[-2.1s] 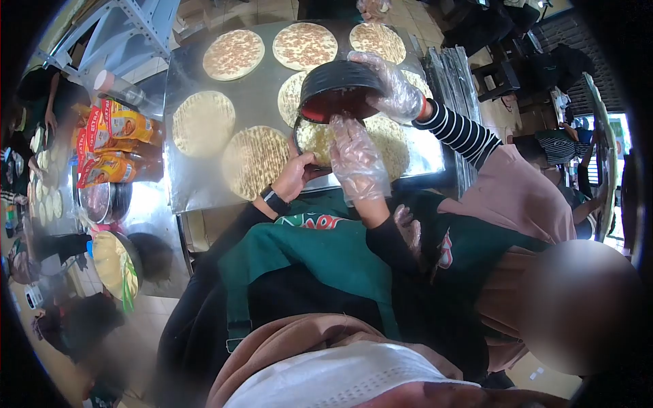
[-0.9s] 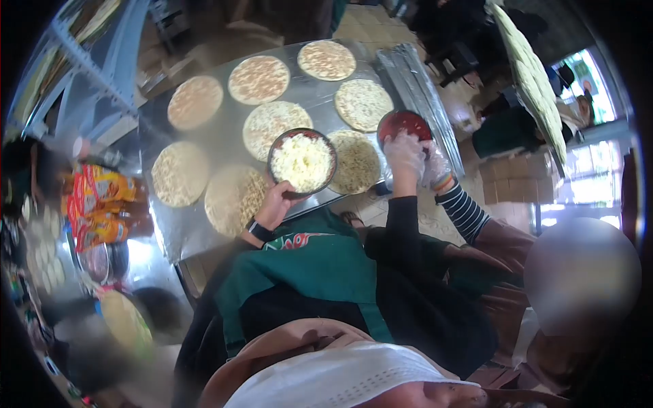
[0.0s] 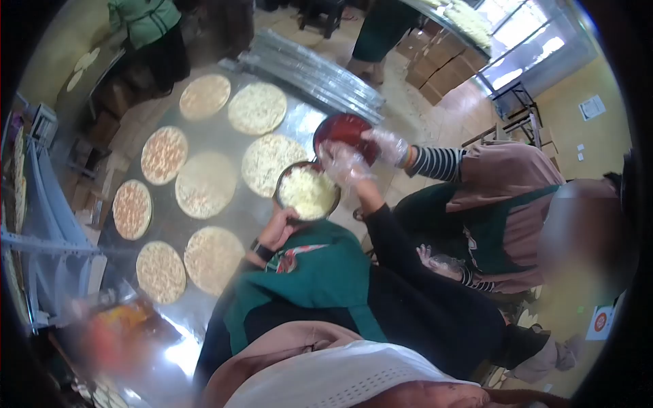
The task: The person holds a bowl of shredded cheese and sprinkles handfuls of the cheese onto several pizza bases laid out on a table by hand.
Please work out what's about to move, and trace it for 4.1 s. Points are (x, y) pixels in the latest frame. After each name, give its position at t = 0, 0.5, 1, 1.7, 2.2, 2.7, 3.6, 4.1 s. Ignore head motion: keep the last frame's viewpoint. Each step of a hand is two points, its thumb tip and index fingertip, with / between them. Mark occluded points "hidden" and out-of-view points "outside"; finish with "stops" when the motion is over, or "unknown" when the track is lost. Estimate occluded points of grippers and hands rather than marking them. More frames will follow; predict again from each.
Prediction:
dark bowl of shredded cheese: (307, 193) (298, 178) (281, 157) (239, 203) (213, 220) (197, 244) (196, 263) (208, 238)
left hand: (296, 213)/(289, 189) (291, 202)/(293, 186) (277, 177)/(282, 168) (244, 229)/(230, 214) (218, 242)/(222, 231) (212, 264)/(211, 254) (207, 280)/(206, 270) (218, 258)/(220, 246)
right hand: (325, 152)/(327, 149) (327, 156)/(319, 140) (292, 121)/(290, 109) (245, 219)/(225, 197) (217, 196)/(211, 190) (203, 156)/(199, 155) (199, 192)/(194, 193) (201, 230)/(189, 230)

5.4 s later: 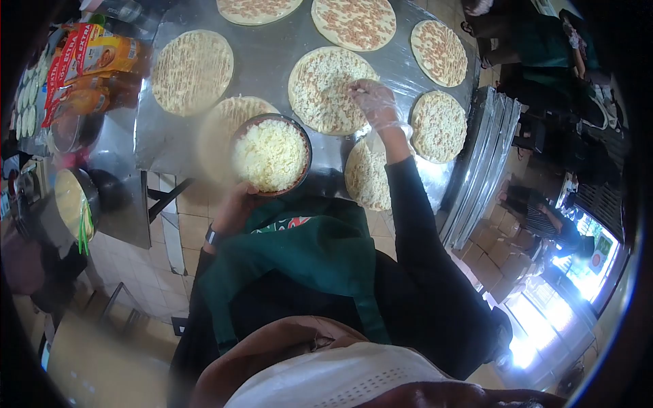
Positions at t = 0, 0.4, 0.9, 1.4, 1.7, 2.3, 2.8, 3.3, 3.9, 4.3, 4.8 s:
dark bowl of shredded cheese: (270, 154) (263, 156) (265, 153) (307, 153) (307, 152) (274, 153) (254, 163) (228, 170) (256, 167) (278, 184) (265, 156)
left hand: (255, 191)/(265, 169) (248, 189)/(262, 175) (249, 190)/(260, 168) (288, 180)/(299, 172) (285, 180)/(295, 170) (254, 187)/(267, 175) (240, 199)/(252, 179) (215, 207)/(227, 184) (225, 199)/(235, 193) (242, 197)/(257, 192) (230, 181)/(246, 173)
right hand: (354, 92)/(354, 86) (321, 82)/(317, 76) (354, 67)/(351, 58) (307, 162)/(301, 141) (348, 106)/(345, 97) (383, 101)/(383, 95) (349, 62)/(346, 56) (331, 85)/(329, 74) (237, 179)/(238, 154) (260, 204)/(265, 181) (325, 158)/(322, 145)

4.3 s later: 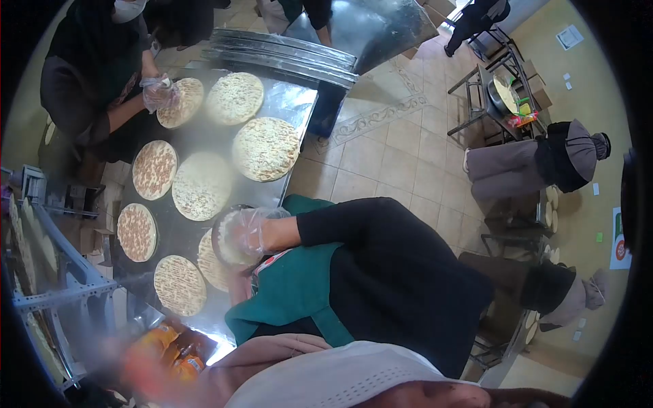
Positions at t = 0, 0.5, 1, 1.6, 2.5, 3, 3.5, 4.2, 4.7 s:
dark bowl of shredded cheese: (240, 238) (222, 243) (225, 292) (232, 301) (228, 286) (230, 281) (232, 312) (256, 330) (252, 332)
left hand: (242, 266)/(246, 254) (231, 272)/(235, 260) (251, 297)/(239, 295) (248, 297)/(237, 294) (249, 295)/(233, 300) (250, 294)/(231, 299) (252, 321)/(240, 318) (277, 336)/(267, 330) (274, 335)/(262, 330)
right hand: (240, 254)/(226, 247) (200, 207)/(198, 207) (194, 205)/(192, 207) (196, 176)/(193, 176) (242, 287)/(219, 294) (234, 279)/(222, 285) (196, 264)/(192, 267) (225, 277)/(221, 279) (221, 278)/(215, 277)

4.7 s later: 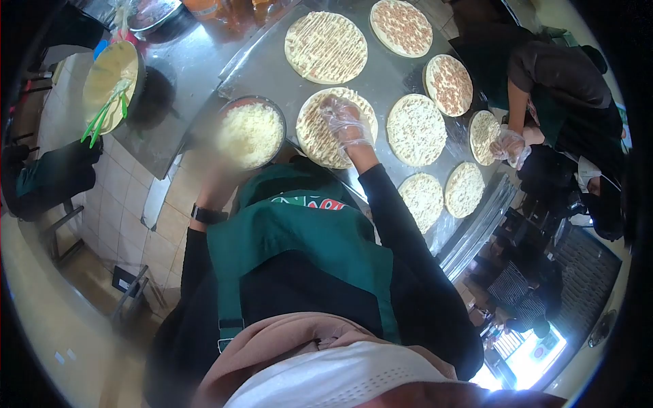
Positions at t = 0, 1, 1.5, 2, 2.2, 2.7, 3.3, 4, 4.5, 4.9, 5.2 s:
dark bowl of shredded cheese: (249, 133) (279, 111) (281, 111) (258, 94) (258, 93) (256, 91) (258, 118) (290, 177) (297, 172) (273, 168) (278, 168)
left hand: (240, 167)/(246, 143) (257, 130)/(261, 100) (259, 129)/(261, 105) (241, 124)/(249, 113) (240, 122)/(248, 114) (238, 110)/(249, 102) (242, 144)/(238, 121) (272, 201)/(275, 173) (278, 195)/(280, 170) (260, 196)/(262, 174) (260, 194)/(263, 176)
right hand: (325, 113)/(326, 103) (286, 134)/(290, 107) (321, 112)/(321, 103) (358, 126)/(361, 118) (334, 118)/(332, 112) (332, 147)/(329, 140) (342, 139)/(341, 132) (294, 189)/(285, 169) (338, 153)/(338, 146) (367, 154)/(365, 143) (373, 144)/(373, 134)

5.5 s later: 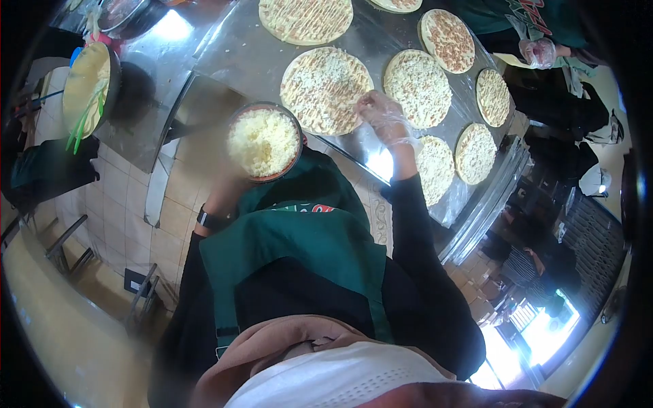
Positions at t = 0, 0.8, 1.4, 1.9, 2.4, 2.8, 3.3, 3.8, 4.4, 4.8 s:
dark bowl of shredded cheese: (264, 142) (258, 142) (249, 62) (192, 43) (183, 33) (182, 20) (239, 29) (256, 35) stops
blue plastic cup: (77, 55) (77, 55) (77, 55) (77, 55) (81, 60) (63, 31) outside outside stops
left hand: (247, 170)/(251, 150) (245, 172)/(245, 144) (252, 87)/(234, 65) (79, 60)/(79, 58) (79, 63)/(79, 62) unknown
right hand: (363, 106)/(364, 100) (347, 81)/(343, 69) (288, 73)/(286, 63) (246, 22)/(249, 17) (223, 5)/(231, 5) (228, 7)/(236, 7) (254, 63)/(262, 34) (263, 55)/(265, 48) (320, 65)/(319, 59) (323, 93)/(321, 88)

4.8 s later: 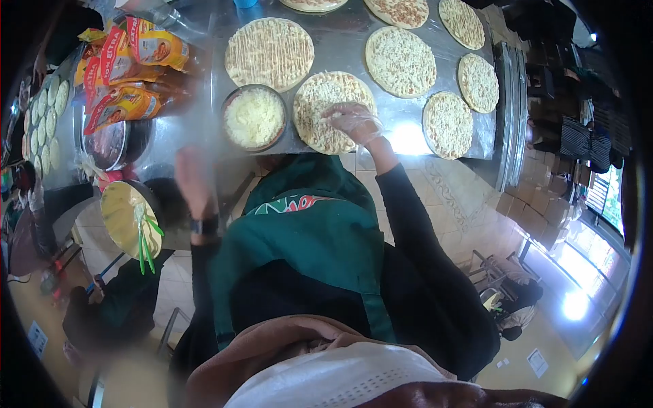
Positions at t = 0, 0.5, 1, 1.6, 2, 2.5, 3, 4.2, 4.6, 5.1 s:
left hand: (199, 153)/(198, 146) outside outside outside outside (100, 376)/(94, 387) (112, 228)/(106, 203) unknown
right hand: (332, 121)/(328, 117) (355, 89)/(353, 81) (371, 120)/(366, 111) (355, 133)/(349, 124) (335, 136)/(327, 130) (329, 124)/(325, 120) (360, 94)/(357, 87) (363, 130)/(360, 124) (349, 136)/(347, 129) (248, 123)/(239, 113)

